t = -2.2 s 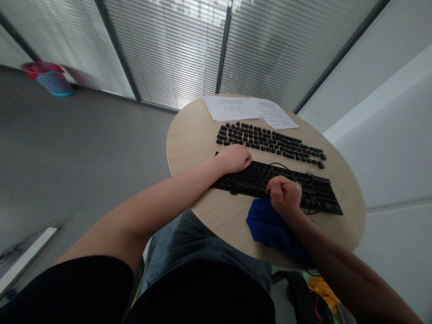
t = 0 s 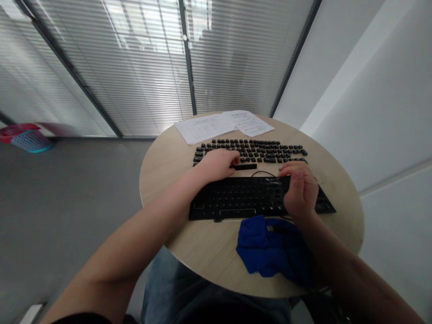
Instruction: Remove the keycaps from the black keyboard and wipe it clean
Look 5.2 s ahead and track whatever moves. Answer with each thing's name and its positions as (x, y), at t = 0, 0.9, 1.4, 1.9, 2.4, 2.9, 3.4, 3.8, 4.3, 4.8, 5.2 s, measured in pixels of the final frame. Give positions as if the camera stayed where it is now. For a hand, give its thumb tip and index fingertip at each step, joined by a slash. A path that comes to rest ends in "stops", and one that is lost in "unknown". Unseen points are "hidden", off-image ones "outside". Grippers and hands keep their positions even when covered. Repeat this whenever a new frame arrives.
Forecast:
long black spacebar keycap: (243, 167) (239, 169) (235, 162) (237, 155) (238, 157) (240, 159) (237, 158) (238, 157) (232, 154) (239, 157) (239, 155)
black-handled wire keycap puller: (290, 181) (265, 165) (272, 179) (256, 221) (265, 197) (275, 170) (262, 161) (263, 160) (254, 156) (257, 151) (250, 160)
left hand: (231, 169)/(235, 166) (232, 171)/(237, 169) (223, 159)/(227, 152) (224, 158)/(226, 150) (224, 160)/(228, 154) (225, 162)/(227, 155) (223, 162)/(226, 156) (226, 161)/(227, 155) (226, 159)/(227, 151) (233, 169)/(237, 161) (216, 153)/(219, 151)
right hand: (296, 172)/(278, 178) (249, 172)/(244, 170) (257, 180)/(253, 173) (249, 213)/(243, 213) (245, 213)/(241, 217) (258, 168)/(252, 160) (247, 161)/(243, 158) (249, 161)/(244, 156) (245, 156)/(240, 152) (244, 152)/(238, 146) (242, 160)/(233, 154)

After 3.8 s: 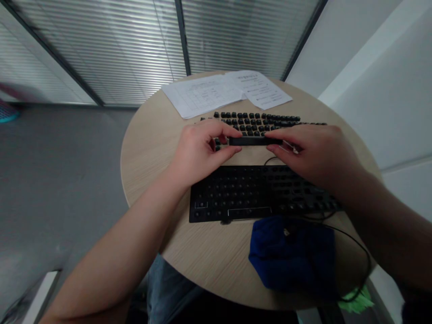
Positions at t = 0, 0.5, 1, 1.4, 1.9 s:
long black spacebar keycap: (255, 141) (245, 137) (257, 141) (253, 136) (249, 148)
black-handled wire keycap puller: (292, 147) (276, 139) (283, 133) (268, 144) (262, 148)
left hand: (239, 147)/(239, 138) (238, 144)/(239, 132) (249, 159)/(256, 148) (223, 135)/(228, 131) (198, 114)/(202, 111)
right hand: (270, 147)/(261, 139) (265, 139)/(256, 133) (263, 134)/(255, 123) (258, 144)/(245, 135) (253, 151)/(247, 147)

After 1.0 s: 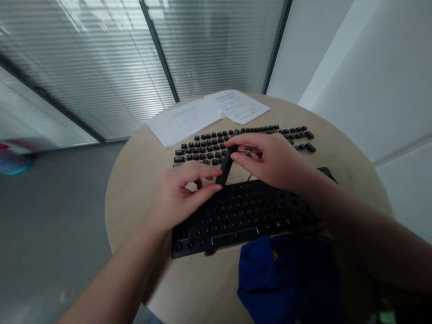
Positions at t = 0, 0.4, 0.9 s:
black-handled wire keycap puller: (251, 152) (243, 163) (242, 165)
left hand: (220, 185)/(223, 174) (193, 165)/(197, 161) (166, 151)/(170, 147)
right hand: (232, 157)/(224, 147) (233, 165)/(220, 158) (234, 169)/(229, 166)

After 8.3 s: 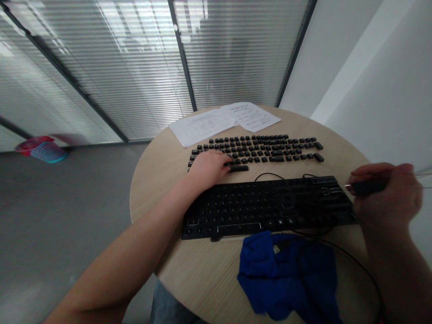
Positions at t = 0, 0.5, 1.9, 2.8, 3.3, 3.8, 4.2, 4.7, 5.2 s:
long black spacebar keycap: (233, 168) (233, 170) (235, 168) (232, 142) (239, 149) (239, 171) (238, 169) stops
black-handled wire keycap puller: hidden (345, 171) (331, 173) (336, 176) stops
left hand: (228, 169)/(229, 163) (243, 183)/(243, 176) (231, 170)/(229, 171) (227, 148)/(232, 141) (230, 161)/(237, 164) (231, 170)/(234, 171) (230, 172)/(235, 167) (220, 163)/(224, 162) (225, 171)/(227, 169)

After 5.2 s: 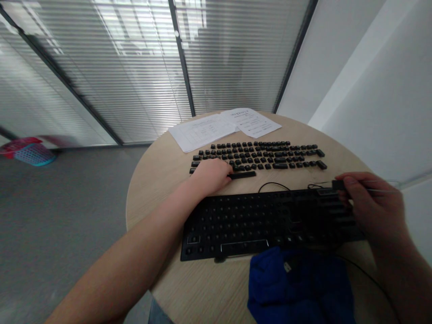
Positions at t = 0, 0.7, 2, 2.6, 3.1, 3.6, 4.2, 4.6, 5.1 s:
black-handled wire keycap puller: (344, 184) (349, 186) (257, 177) (248, 177) (241, 170) (239, 164) stops
left hand: (228, 178)/(230, 176) (234, 182)/(237, 179) (236, 173)/(223, 184) (226, 171)/(223, 175) (201, 134)/(205, 145) (200, 135)/(202, 148) stops
right hand: (339, 180)/(336, 180) (352, 177)/(339, 180) (252, 177)/(251, 178) (242, 180)/(235, 176) (236, 180)/(232, 177) (233, 166)/(232, 168) stops

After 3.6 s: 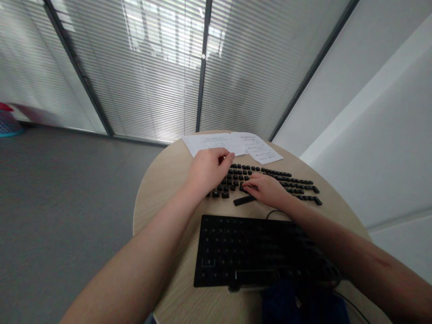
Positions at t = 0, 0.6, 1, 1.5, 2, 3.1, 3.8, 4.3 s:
long black spacebar keycap: (246, 200) (246, 200) (246, 200) (246, 200) (246, 200) (246, 198) (257, 198) (257, 198)
black-handled wire keycap puller: (251, 186) (250, 187) (249, 187) (250, 186) (257, 187) (261, 194) (298, 208) (356, 231)
left hand: (232, 154)/(229, 166) (230, 153)/(227, 166) (230, 153)/(227, 166) (230, 153)/(226, 166) (230, 154)/(228, 166) (232, 155)/(229, 166) (268, 220)/(270, 210) (271, 249)/(276, 227)
right hand: (245, 187)/(242, 189) (243, 188)/(241, 190) (241, 189)/(239, 190) (243, 189)/(242, 191) (250, 190)/(248, 190) (251, 199)/(252, 199) unknown

